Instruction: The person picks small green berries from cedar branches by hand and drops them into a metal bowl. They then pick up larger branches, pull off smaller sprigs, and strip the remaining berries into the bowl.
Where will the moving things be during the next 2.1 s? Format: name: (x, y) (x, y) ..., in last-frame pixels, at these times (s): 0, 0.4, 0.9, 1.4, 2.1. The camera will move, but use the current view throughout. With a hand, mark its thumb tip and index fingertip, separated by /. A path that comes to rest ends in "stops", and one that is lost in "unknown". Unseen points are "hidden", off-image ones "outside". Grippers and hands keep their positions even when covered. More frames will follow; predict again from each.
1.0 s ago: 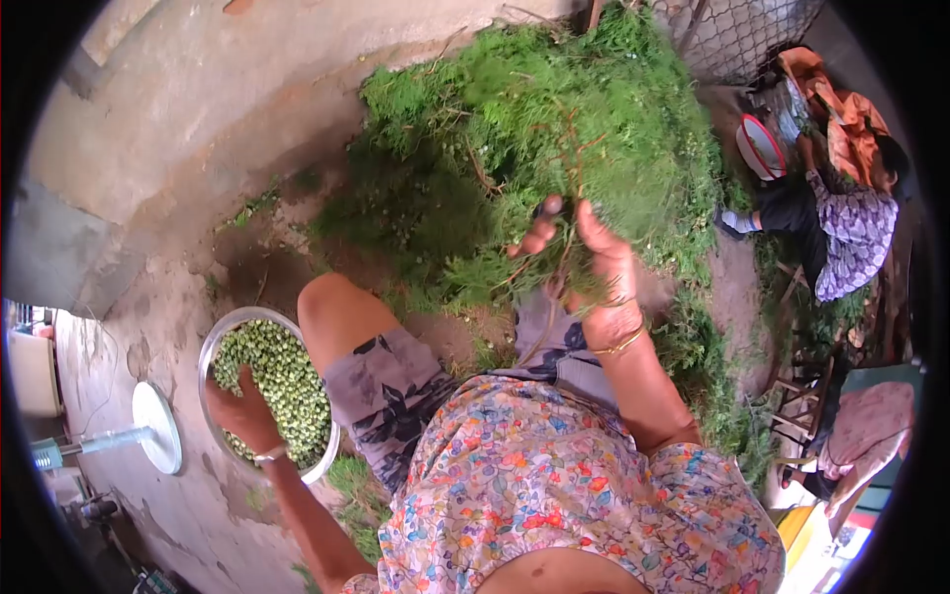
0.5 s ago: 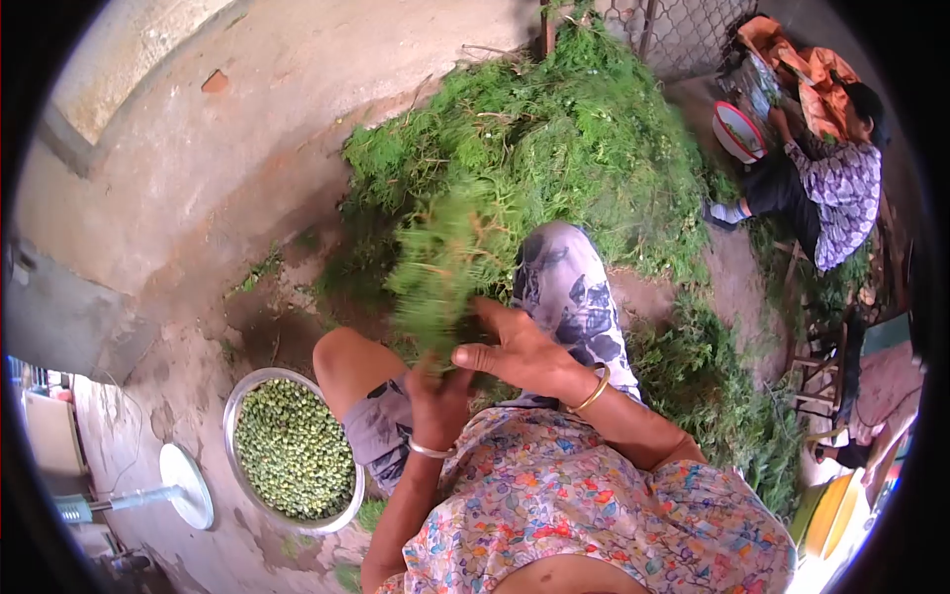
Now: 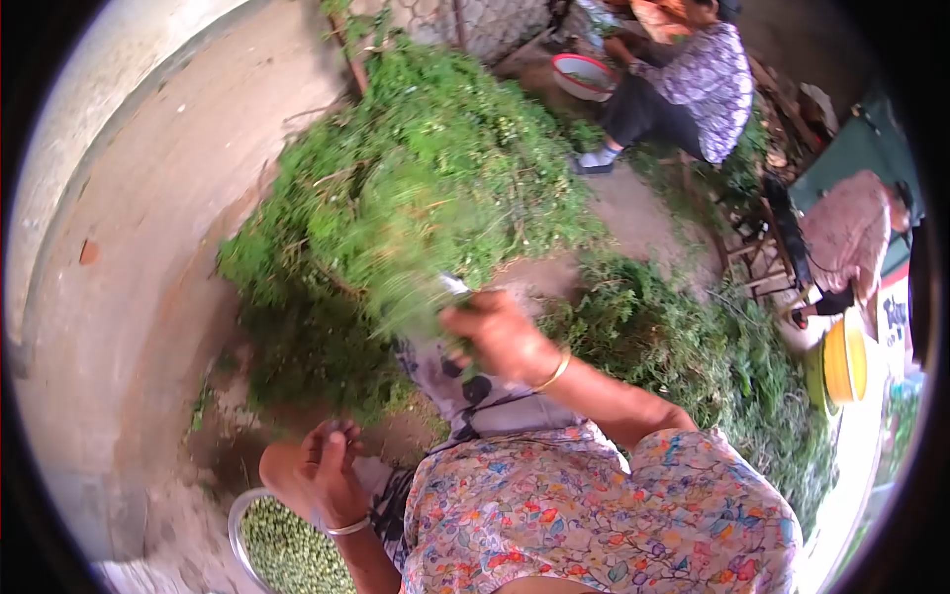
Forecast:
small green cedar sprig: hidden hidden hidden (337, 357) (298, 309)
left hand: (338, 438)/(334, 425) (335, 440)/(337, 440) (258, 430)/(263, 428) (358, 375)/(362, 376) (321, 341)/(314, 335)
right hand: (453, 330)/(456, 329) (732, 351)/(738, 345) (524, 260)/(516, 266) (290, 254)/(293, 259) (300, 275)/(313, 281)

